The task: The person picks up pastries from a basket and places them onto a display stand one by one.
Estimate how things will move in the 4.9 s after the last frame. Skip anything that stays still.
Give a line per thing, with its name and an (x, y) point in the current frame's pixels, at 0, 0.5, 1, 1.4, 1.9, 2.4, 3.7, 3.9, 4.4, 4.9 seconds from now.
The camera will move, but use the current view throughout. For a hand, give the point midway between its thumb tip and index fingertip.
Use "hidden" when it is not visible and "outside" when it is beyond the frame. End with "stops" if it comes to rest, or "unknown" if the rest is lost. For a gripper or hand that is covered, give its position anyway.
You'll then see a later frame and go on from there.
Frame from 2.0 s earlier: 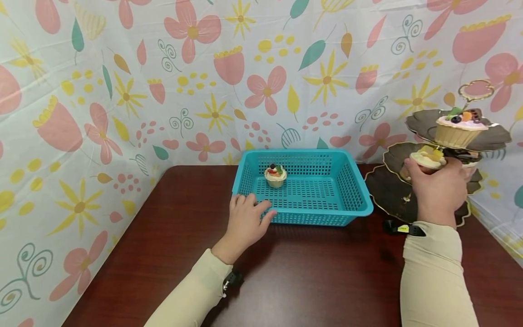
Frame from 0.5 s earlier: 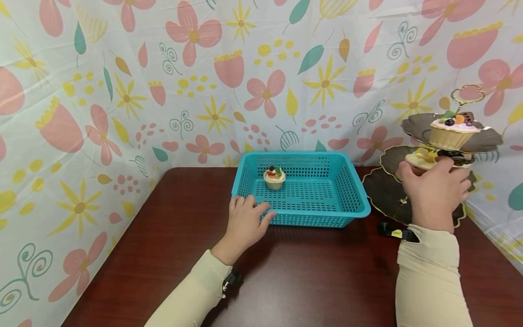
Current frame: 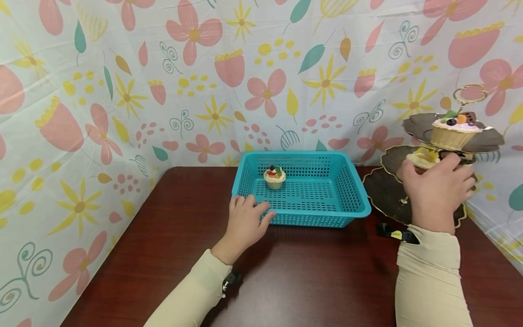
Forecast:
right hand: (439, 159) (433, 160) (421, 156) (402, 155) (357, 151) (308, 141) (283, 162) (280, 172) (281, 180) (282, 173)

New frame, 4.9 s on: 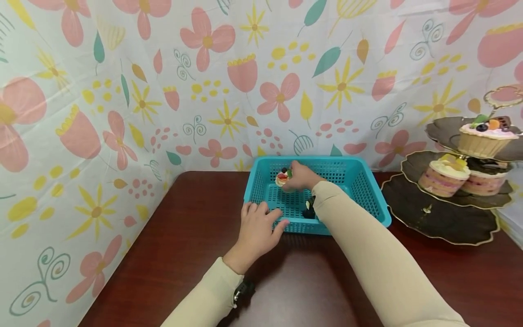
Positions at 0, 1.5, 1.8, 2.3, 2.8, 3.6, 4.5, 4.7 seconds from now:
small cream cupcake with strawberry and green leaf: (284, 179) (364, 195) (385, 202) (408, 209) (415, 212) (417, 214) (425, 211) (427, 211)
right hand: (295, 178) (370, 192) (393, 199) (415, 205) (423, 208) (424, 213) (436, 209) (437, 210)

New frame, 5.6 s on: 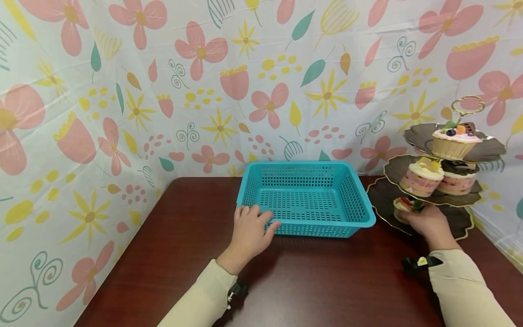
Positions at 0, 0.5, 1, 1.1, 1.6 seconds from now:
small cream cupcake with strawberry and green leaf: (407, 209) (409, 210) (416, 214) (419, 215) hidden
right hand: (419, 211) (421, 213) (429, 215) (432, 216) unknown

